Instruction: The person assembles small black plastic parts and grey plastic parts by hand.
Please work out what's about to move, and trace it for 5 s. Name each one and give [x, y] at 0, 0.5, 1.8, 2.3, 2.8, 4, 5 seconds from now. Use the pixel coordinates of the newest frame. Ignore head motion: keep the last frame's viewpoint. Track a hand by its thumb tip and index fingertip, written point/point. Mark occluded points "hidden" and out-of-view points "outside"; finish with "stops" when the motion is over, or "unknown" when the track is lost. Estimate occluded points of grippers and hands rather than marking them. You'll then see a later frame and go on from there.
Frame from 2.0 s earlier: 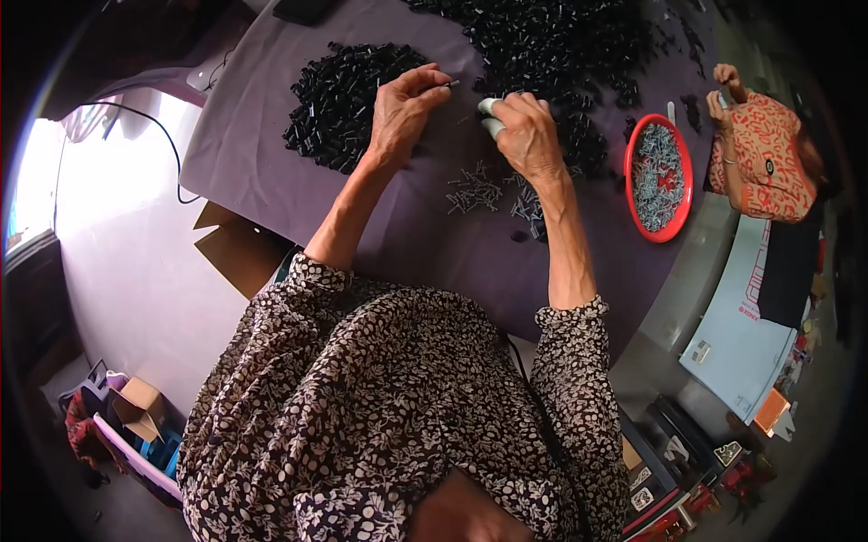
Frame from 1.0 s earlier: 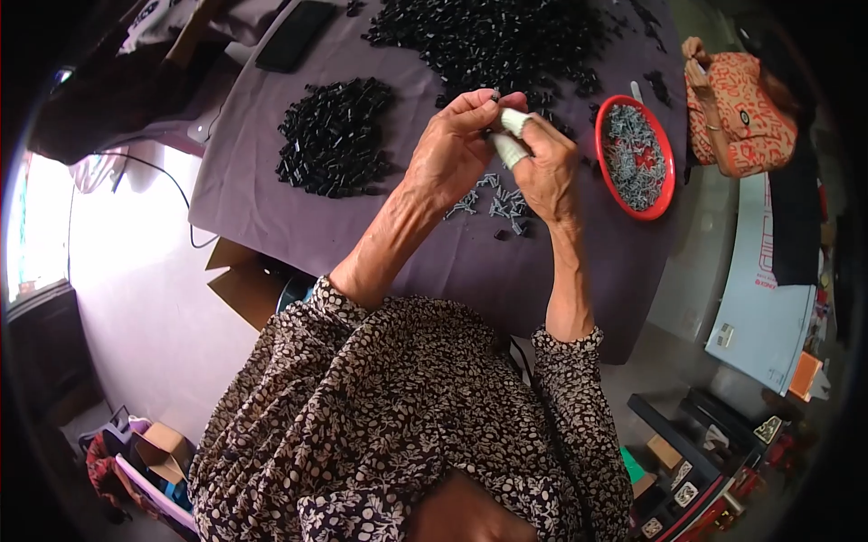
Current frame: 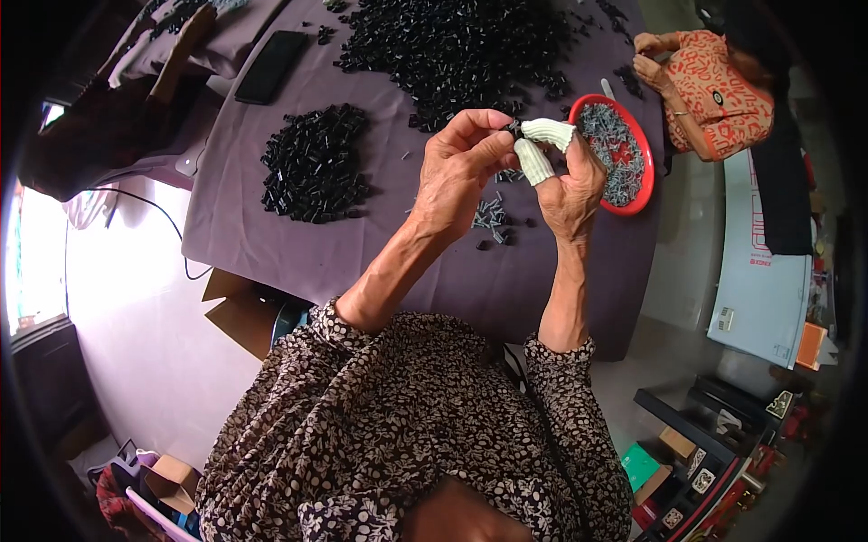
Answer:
left hand: [506, 134]/[508, 122] [501, 130]/[502, 121] [504, 136]/[508, 127] [506, 140]/[506, 126] [495, 133]/[495, 130] [530, 184]/[531, 191] [533, 213]/[531, 214]
right hand: [527, 145]/[532, 123] [527, 141]/[528, 125] [534, 127]/[531, 105] [522, 133]/[517, 108] [513, 146]/[513, 112] [537, 192]/[543, 189] [542, 212]/[551, 210]

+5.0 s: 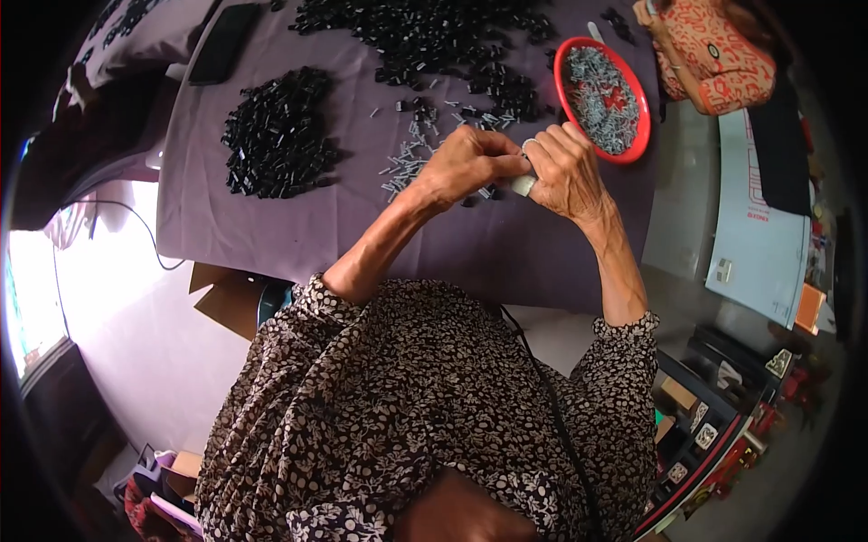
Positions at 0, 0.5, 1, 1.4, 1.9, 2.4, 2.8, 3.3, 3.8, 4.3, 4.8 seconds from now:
small black plastic part: hidden hidden hidden hidden hidden hidden hidden hidden [393, 136] [362, 116] [437, 119]
left hand: [523, 166]/[521, 167] [513, 148]/[511, 151] [290, 108]/[287, 98] [292, 117]/[283, 110] [402, 115]/[402, 104] [412, 127]/[410, 120] [427, 143]/[425, 136] [422, 130]/[422, 119] [390, 141]/[392, 139] [355, 121]/[360, 108] [429, 121]/[436, 112]
right hand: [533, 163]/[544, 162] [521, 157]/[535, 148] [439, 97]/[434, 88] [443, 86]/[437, 77] [431, 98]/[430, 92] [441, 107]/[435, 99] [455, 102]/[454, 97] [444, 102]/[446, 98] [408, 126]/[406, 124] [404, 109]/[398, 103] [458, 122]/[452, 107]

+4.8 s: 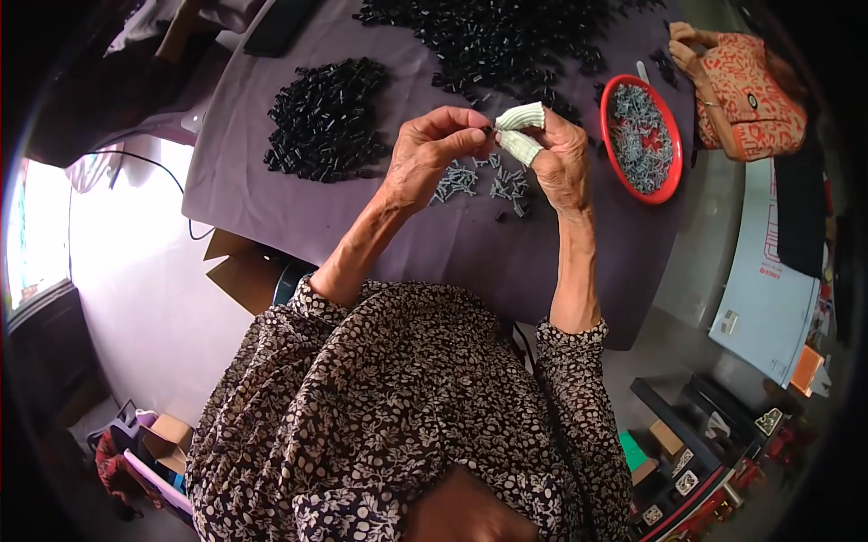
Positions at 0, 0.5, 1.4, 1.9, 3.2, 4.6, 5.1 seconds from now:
small black plastic part: [487, 131] [461, 120] [418, 105] [488, 105] [567, 120] [543, 110] hidden
small black plastic part: hidden hidden hidden hidden [586, 117] [550, 116] hidden
left hand: [478, 132]/[486, 125] [490, 160]/[497, 152] [409, 108]/[414, 104] [475, 108]/[483, 103] [558, 122]/[560, 119] [536, 109]/[540, 113] [532, 113]/[537, 123]
right hand: [505, 138]/[502, 122] [517, 159]/[510, 134] [453, 115]/[447, 104] [512, 122]/[513, 96] [600, 125]/[592, 107] [552, 128]/[558, 102] [545, 138]/[550, 121]

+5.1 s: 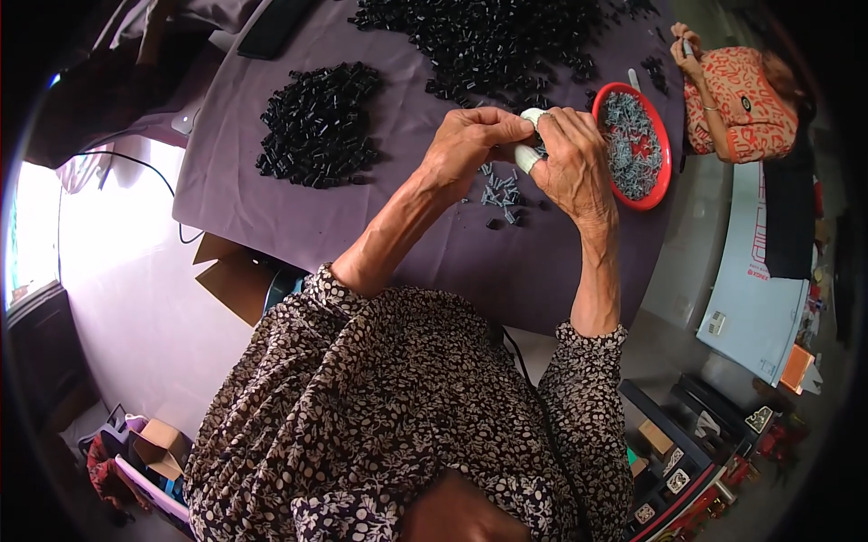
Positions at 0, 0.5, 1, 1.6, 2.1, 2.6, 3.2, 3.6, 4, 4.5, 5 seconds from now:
left hand: [525, 122]/[530, 132] [548, 156]/[546, 165] [547, 201]/[542, 205] [367, 102]/[362, 91] [462, 142]/[458, 139] [503, 170]/[502, 176] [510, 188]/[501, 181] [509, 176]/[506, 174] [501, 178]/[497, 175] [505, 170]/[506, 168] [504, 168]/[502, 169]
right hand: [537, 147]/[543, 129] [553, 166]/[561, 166] [545, 197]/[559, 202] [521, 126]/[523, 119] [506, 147]/[507, 137] [513, 180]/[512, 172] [522, 184]/[520, 179] [521, 168]/[514, 167] [517, 175]/[510, 172] [517, 175]/[515, 169] [520, 170]/[513, 166]

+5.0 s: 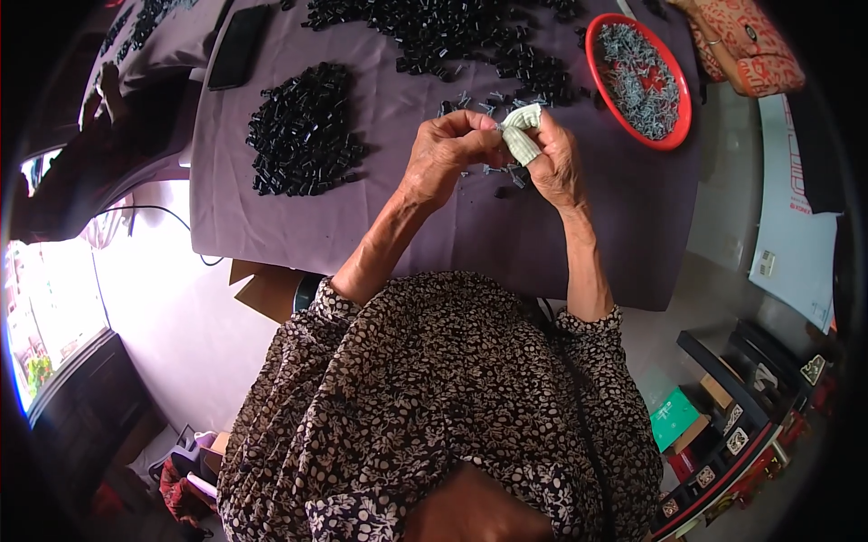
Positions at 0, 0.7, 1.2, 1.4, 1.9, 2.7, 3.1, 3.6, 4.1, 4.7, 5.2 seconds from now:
small grey plastic pin: [499, 126] [530, 142] [542, 135] [544, 133] [536, 116] [514, 76] [478, 67] hidden hidden [420, 43] [412, 48]
small black plastic part: hidden hidden hidden hidden hidden [479, 71] [469, 72] [464, 64] [442, 55] [420, 50] [412, 53]
left hand: [497, 133]/[496, 134] [467, 109]/[462, 102] [510, 141]/[504, 148] [498, 113]/[489, 104] [484, 104]/[486, 99] [463, 66]/[478, 60] [454, 72]/[471, 60] [452, 64]/[466, 57] [432, 56]/[445, 48] [411, 54]/[419, 45] [404, 56]/[411, 50]
right hand: [513, 131]/[508, 127] [540, 149]/[543, 141] [527, 151]/[532, 141] [556, 138]/[554, 130] unknown

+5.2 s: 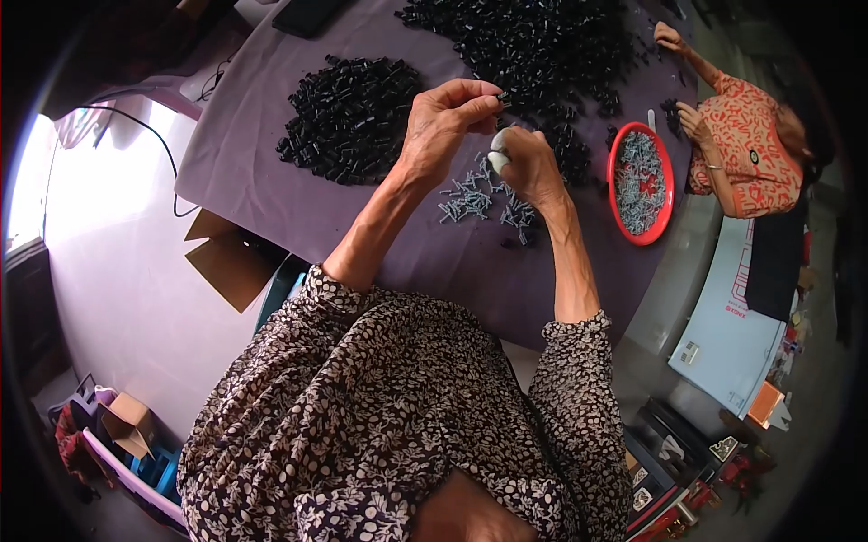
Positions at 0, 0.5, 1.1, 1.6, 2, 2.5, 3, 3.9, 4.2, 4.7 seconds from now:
small grey plastic pin: [503, 95] [550, 115] [591, 128] hidden hidden hidden hidden hidden hidden hidden
small black plastic part: [500, 99] [548, 121] [586, 127] [588, 134] [588, 139] [581, 143] [575, 145] [571, 145] [570, 142] hidden
small black plastic part: hidden hidden [612, 130] [597, 133] [595, 137] [589, 140] [581, 140] [577, 143] [574, 149] hidden
left hand: [495, 98]/[499, 95] [542, 118]/[546, 116] [587, 129]/[590, 124] [588, 143]/[590, 130] [581, 140]/[588, 132] [578, 144]/[583, 136] [567, 152]/[573, 138] [570, 141]/[568, 147] [562, 133]/[563, 141] [560, 137]/[564, 148]
right hand: [502, 152]/[499, 147] [556, 137]/[559, 121] [620, 140]/[609, 127] [609, 145]/[604, 125] [605, 154]/[606, 131] [601, 150]/[603, 129] [598, 155]/[595, 130] [581, 157]/[590, 127] [566, 156]/[580, 132] [564, 164]/[573, 146]

